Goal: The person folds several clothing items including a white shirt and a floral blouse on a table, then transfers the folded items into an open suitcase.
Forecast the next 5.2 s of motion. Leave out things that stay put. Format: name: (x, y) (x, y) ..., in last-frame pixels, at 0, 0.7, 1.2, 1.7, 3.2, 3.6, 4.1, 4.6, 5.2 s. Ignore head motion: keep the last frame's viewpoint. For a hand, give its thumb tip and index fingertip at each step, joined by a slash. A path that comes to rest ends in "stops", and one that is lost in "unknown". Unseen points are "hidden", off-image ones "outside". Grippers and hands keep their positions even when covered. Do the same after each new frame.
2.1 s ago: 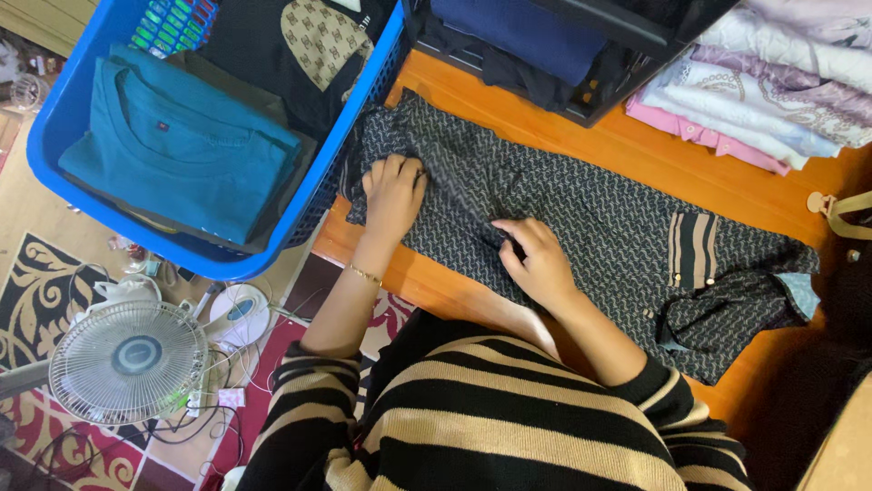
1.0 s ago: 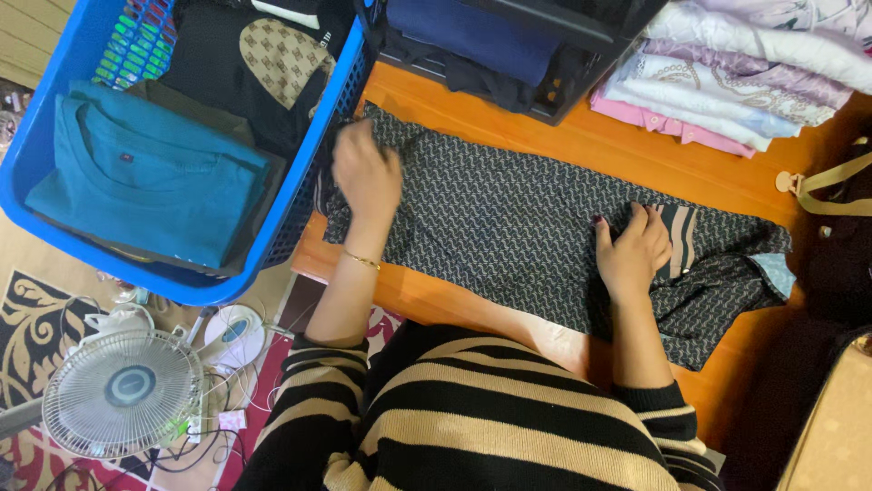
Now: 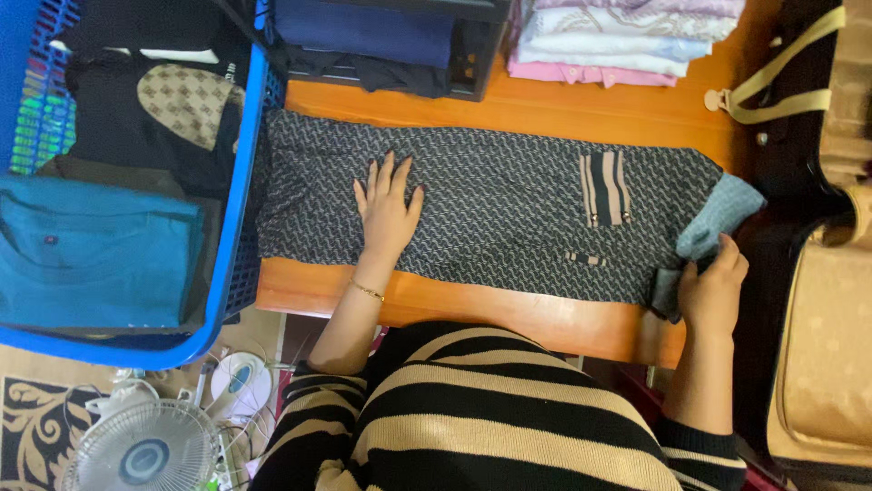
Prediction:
dark patterned collared shirt: (490, 211) (491, 208) (489, 208) (483, 212) (449, 201) (444, 200) (442, 205) (435, 203) (464, 207)
left hand: (417, 190)/(404, 158) (415, 189)/(405, 160) (496, 216)/(491, 182) (555, 228)/(557, 201) (527, 210)/(520, 199) (518, 194)/(509, 177) (529, 219)/(534, 181) (527, 218)/(531, 182) (562, 231)/(565, 196)
right hand: (685, 264)/(722, 238) (652, 241)/(681, 217) (702, 260)/(733, 211) (622, 242)/(664, 178) (566, 204)/(563, 186) (543, 228)/(540, 209) (594, 223)/(632, 198) (582, 223)/(596, 211) (630, 231)/(638, 218)

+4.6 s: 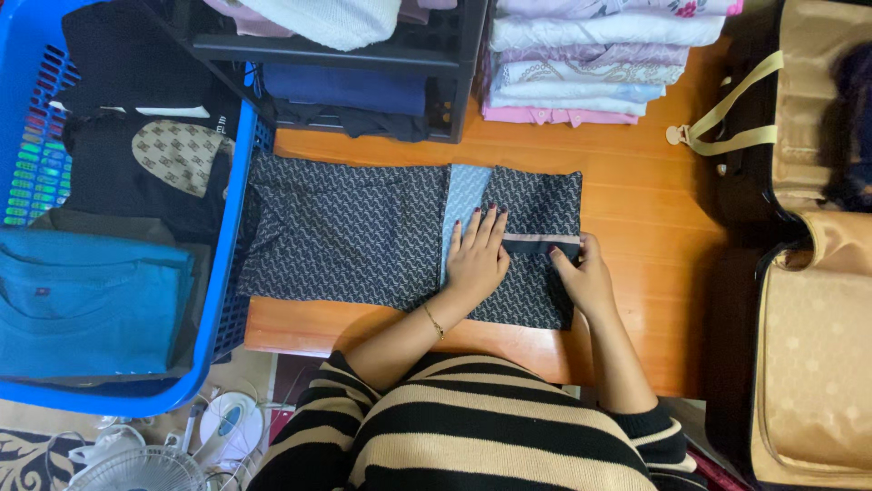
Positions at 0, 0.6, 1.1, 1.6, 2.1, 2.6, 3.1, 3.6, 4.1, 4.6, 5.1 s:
dark patterned collared shirt: (413, 236) (441, 240) (461, 243) (456, 246) (458, 245) (459, 249) (450, 245) (444, 244) (451, 246) (453, 245) (528, 259)
left hand: (501, 248)/(502, 214) (533, 260)/(534, 227) (546, 257)/(549, 247) (486, 244)/(478, 212) (505, 254)/(494, 218) (514, 260)/(492, 217) (488, 228)/(475, 225) (502, 248)/(492, 213) (503, 256)/(497, 219) (477, 241)/(489, 229) (553, 264)/(564, 245)
right hand: (554, 251)/(567, 239) (599, 257)/(606, 244) (540, 281)/(563, 245) (499, 281)/(510, 242) (566, 208)/(573, 195) (561, 204)/(568, 193) (552, 205)/(559, 190) (534, 210)/(547, 181) (566, 278)/(585, 263) (550, 267)/(551, 256) (620, 274)/(626, 256)

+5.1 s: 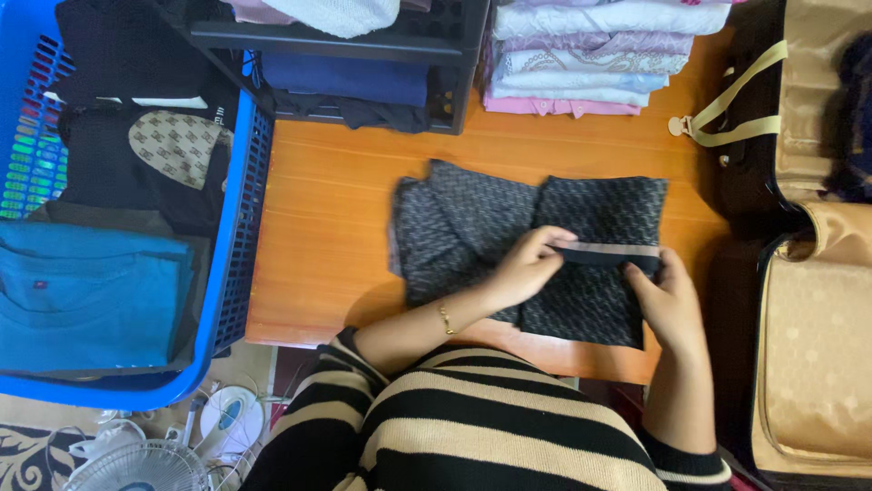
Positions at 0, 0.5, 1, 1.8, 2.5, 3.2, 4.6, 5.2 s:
dark patterned collared shirt: (531, 252) (502, 241) (501, 242) (502, 245) (541, 237) (555, 245) (550, 240) (555, 234)
left hand: (557, 257)/(568, 238) (476, 238)/(477, 226) (458, 240)/(448, 210) (462, 238)/(457, 214) (445, 224)/(443, 210) (463, 225)/(463, 212) (504, 185)/(492, 183) (485, 236)/(469, 240)
right hand: (624, 267)/(629, 249) (485, 275)/(491, 234) (552, 254)/(577, 228) (528, 250)/(523, 244) (588, 242)/(577, 237) (514, 284)/(528, 239) (625, 242)/(637, 245) (607, 280)/(623, 287)

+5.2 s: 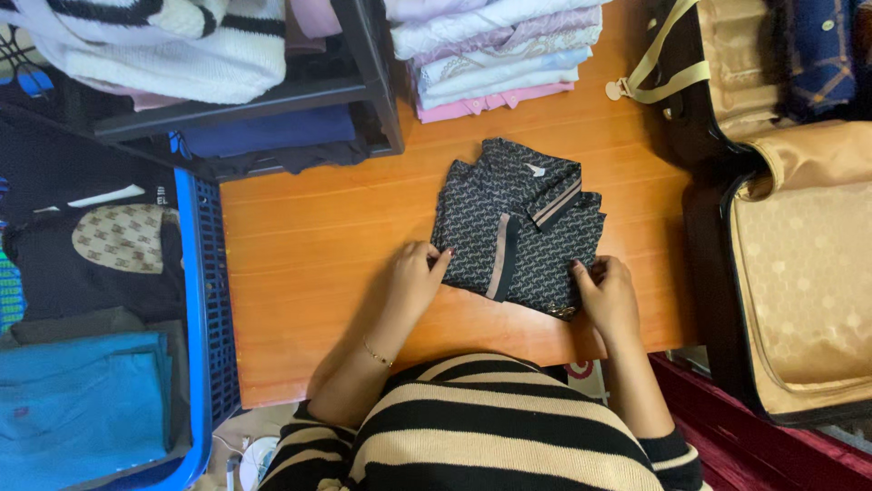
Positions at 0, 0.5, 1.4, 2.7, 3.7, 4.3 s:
dark patterned collared shirt: (518, 229) (517, 231) (532, 194) outside stops
brown batik and floral clothes bundle: hidden hidden (869, 13) (869, 13) outside (690, 101)
left hand: (446, 249)/(434, 257) (447, 244)/(425, 238) (461, 216)/(459, 196) (507, 9)/outside (617, 244)/(621, 211) (565, 228)/(575, 217)
right hand: (576, 263)/(596, 265) (566, 265)/(565, 261) (607, 223)/(611, 172) outside outside (773, 168)/(783, 144)

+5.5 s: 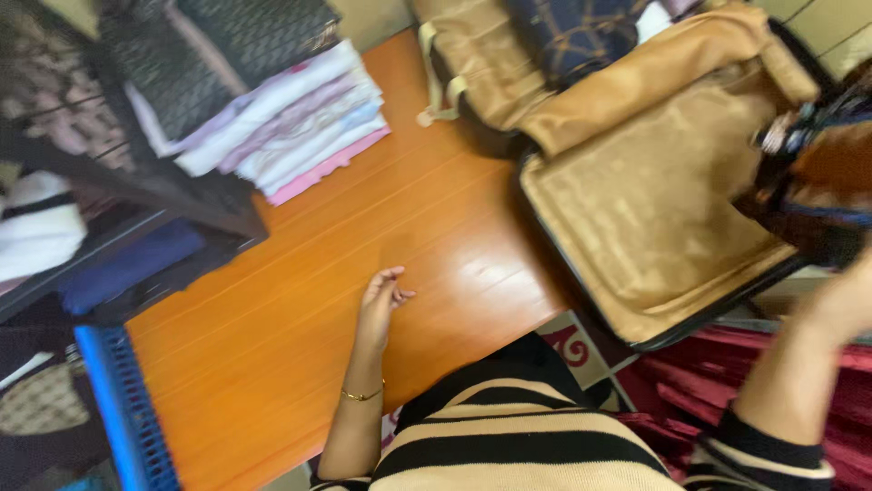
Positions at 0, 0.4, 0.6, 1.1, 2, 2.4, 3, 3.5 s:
brown batik and floral clothes bundle: (824, 170) (643, 206) (658, 212) (686, 197) (683, 204) (757, 200) (776, 220) (776, 220)
purple satin shirt: (681, 7) (681, 7) (681, 7) outside (681, 30) (526, 213) (451, 282) (376, 308)
left hand: (391, 279)/(401, 269) (525, 182)/(534, 173) (629, 131)/(637, 123) (712, 19)/outside outside (492, 165)/(510, 157) (344, 263)/(337, 248) (376, 331)/(338, 315)
right hand: (835, 217)/outside (656, 248)/(676, 210) (688, 244)/(704, 210) (746, 216)/(759, 195) (745, 217)/(764, 194) (737, 227)/(752, 198) (499, 267)/(496, 252) (406, 310)/(401, 263)

